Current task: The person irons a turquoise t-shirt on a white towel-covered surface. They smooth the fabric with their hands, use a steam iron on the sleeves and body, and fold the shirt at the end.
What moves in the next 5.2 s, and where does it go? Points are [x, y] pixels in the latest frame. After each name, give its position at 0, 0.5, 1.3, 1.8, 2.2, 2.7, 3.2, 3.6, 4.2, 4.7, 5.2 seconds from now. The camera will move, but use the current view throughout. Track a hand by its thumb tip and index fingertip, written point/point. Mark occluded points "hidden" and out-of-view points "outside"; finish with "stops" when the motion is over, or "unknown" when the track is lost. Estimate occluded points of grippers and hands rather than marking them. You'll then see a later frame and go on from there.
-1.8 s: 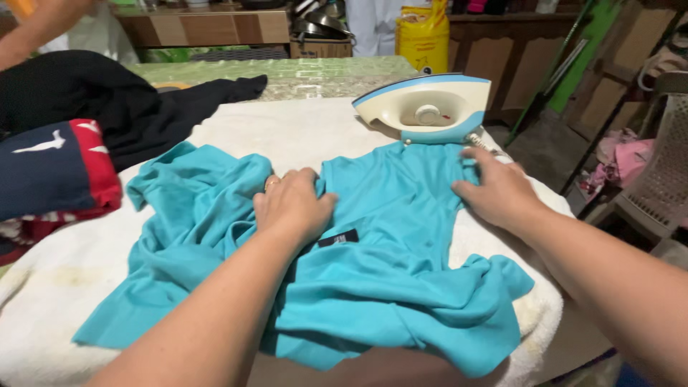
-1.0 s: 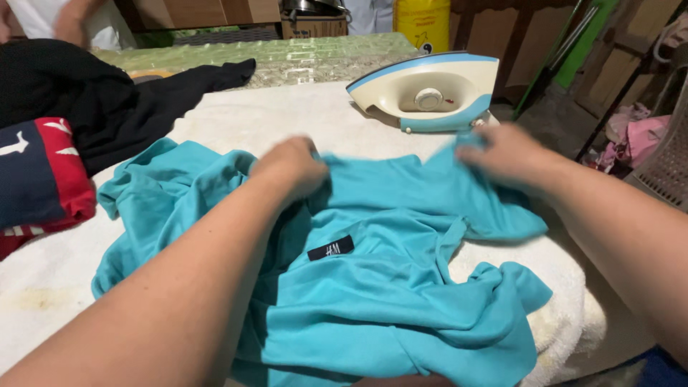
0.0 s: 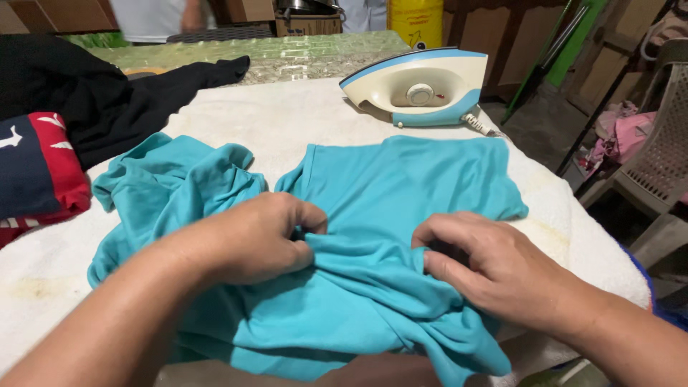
turquoise t-shirt: [323, 258] [309, 260] [327, 263] [338, 260] [346, 260] stops
cream and blue iron: [419, 88] [419, 88] [419, 88] [419, 88] [419, 88] [419, 88] [422, 84] [497, 151] [453, 172] [535, 248] [484, 171]
left hand: [300, 257]/[310, 250] [293, 178]/[278, 165] [389, 196]/[381, 168] [394, 196]/[377, 163] [395, 198]/[378, 168] [394, 201]/[378, 169] [389, 200]/[374, 169] [375, 185]/[361, 162] [361, 185]/[358, 173] [366, 189]/[359, 167] [366, 190]/[359, 168]
right hand: [427, 262]/[420, 247] [424, 179]/[411, 174] [417, 184]/[422, 152] [470, 163]/[483, 151] [476, 154]/[486, 124] [414, 137]/[411, 114] [439, 120]/[431, 108] [483, 119]/[486, 81] [419, 129]/[415, 99] [515, 201]/[510, 176] [455, 126]/[464, 98]

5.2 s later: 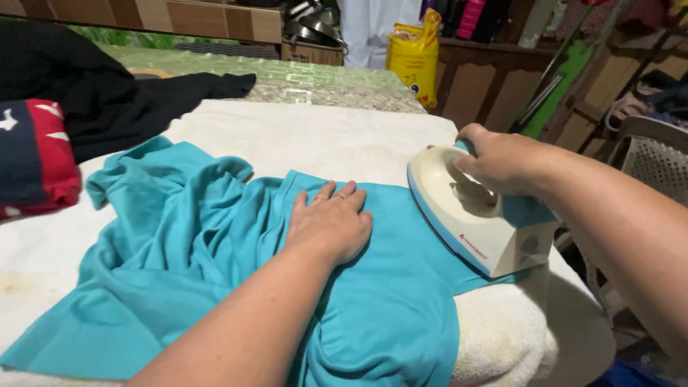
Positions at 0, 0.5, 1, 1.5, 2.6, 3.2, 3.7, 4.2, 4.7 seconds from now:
turquoise t-shirt: [339, 282] [307, 277] [279, 272] [285, 277] [270, 284] [267, 282] [258, 278] [265, 276] [268, 275]
cream and blue iron: [478, 210] [539, 272] [425, 238] [381, 217] [373, 213] [443, 247] [395, 219] [467, 252] [470, 244]
left hand: [364, 214]/[358, 191] [322, 205]/[318, 185] [243, 187]/[253, 178] [269, 166]/[263, 144] [288, 207]/[269, 191] [274, 213]/[265, 193] [264, 215]/[263, 195] [271, 215]/[270, 201] [270, 213]/[271, 203]
right hand: [454, 164]/[463, 139] [503, 222]/[495, 202] [389, 195]/[419, 188] [342, 177]/[370, 162] [338, 174]/[364, 155] [413, 201]/[441, 199] [365, 176]/[393, 169] [443, 200]/[477, 196] [443, 195]/[474, 196]

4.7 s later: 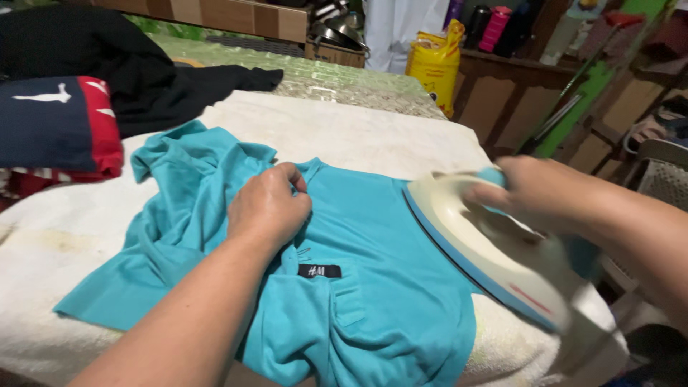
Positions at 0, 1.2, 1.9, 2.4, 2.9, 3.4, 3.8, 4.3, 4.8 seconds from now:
cream and blue iron: [495, 242] [564, 287] [400, 207] [453, 263] [417, 238] [451, 228] [442, 222] [488, 234] [512, 244]
left hand: [298, 199]/[299, 190] [299, 200]/[299, 190] [287, 185]/[279, 161] [289, 190]/[285, 171] [288, 195]/[290, 180] [293, 194]/[298, 190] stops
right hand: [467, 195]/[496, 199] [537, 251]/[545, 250] [360, 165]/[387, 161] [412, 222]/[438, 223] [377, 199]/[407, 192] [417, 183]/[449, 179] [409, 182]/[436, 180] [465, 188]/[495, 189] [487, 197]/[513, 203]

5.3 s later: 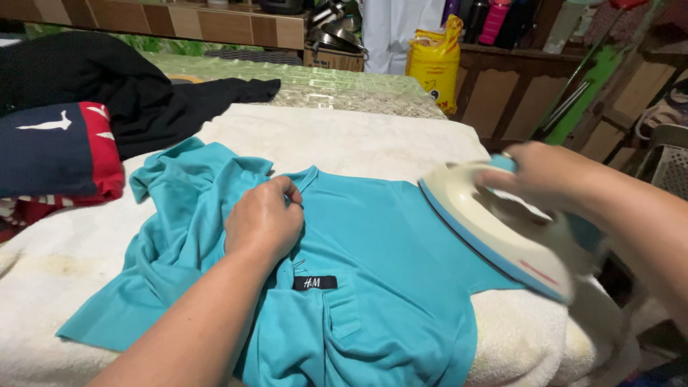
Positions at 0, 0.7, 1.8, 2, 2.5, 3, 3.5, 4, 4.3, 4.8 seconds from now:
turquoise t-shirt: [292, 264] [295, 267] [301, 269] [301, 266] [333, 277] [357, 268] [361, 280] [369, 278] [392, 289] [400, 296]
cream and blue iron: [503, 224] [427, 154] [446, 133] stops
left hand: [290, 208]/[295, 204] [292, 205]/[297, 202] [302, 207]/[301, 198] [306, 209]/[302, 197] [370, 230]/[359, 205] [319, 210]/[312, 192] [231, 210]/[213, 200] [206, 226]/[216, 196] [251, 278]/[254, 288] [284, 257]/[283, 278]
right hand: [477, 184]/[499, 190] [418, 142]/[423, 126] [382, 217]/[409, 193] [393, 213]/[403, 212] [468, 211]/[472, 189] [526, 192]/[538, 170] [436, 298]/[441, 275] [485, 271]/[479, 270] [539, 275]/[538, 283] [453, 251]/[466, 265]

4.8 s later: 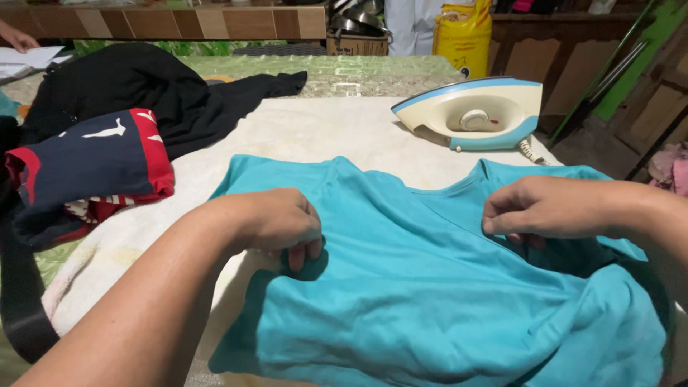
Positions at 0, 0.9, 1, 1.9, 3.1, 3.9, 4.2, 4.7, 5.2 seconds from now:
turquoise t-shirt: [425, 274] [415, 262] [411, 259] [388, 250] [399, 259] stops
left hand: [310, 238]/[310, 259] [293, 168]/[288, 164] [288, 164]/[285, 163] [290, 147]/[286, 142] [275, 163]/[265, 156] [227, 147]/[221, 146] [221, 169]/[200, 161] [234, 190]/[234, 178] [215, 201]/[227, 169]
right hand: [479, 229]/[494, 244] [497, 146]/[502, 141] [491, 157]/[495, 146] [352, 168]/[354, 151] [355, 189]/[371, 159] stops

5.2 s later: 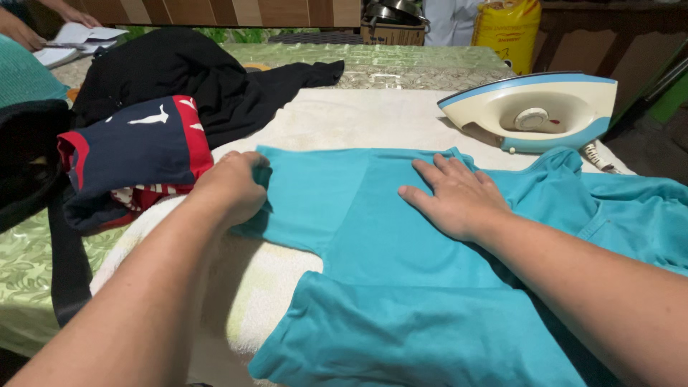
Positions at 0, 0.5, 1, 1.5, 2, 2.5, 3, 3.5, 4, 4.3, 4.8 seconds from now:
cream and blue iron: [532, 112] [532, 112] [532, 112] [532, 112] [532, 112] [532, 112] [545, 98] [503, 204] [393, 182] [457, 221] [448, 182]
left hand: [255, 195]/[267, 162] [404, 186]/[394, 173] [405, 181]/[405, 162] [411, 178]/[405, 162] [422, 182]/[401, 159] [414, 187]/[418, 164] [441, 183]/[430, 158] [329, 184]/[325, 169] [297, 189]/[292, 170] [305, 188]/[292, 168] [306, 187]/[294, 167]

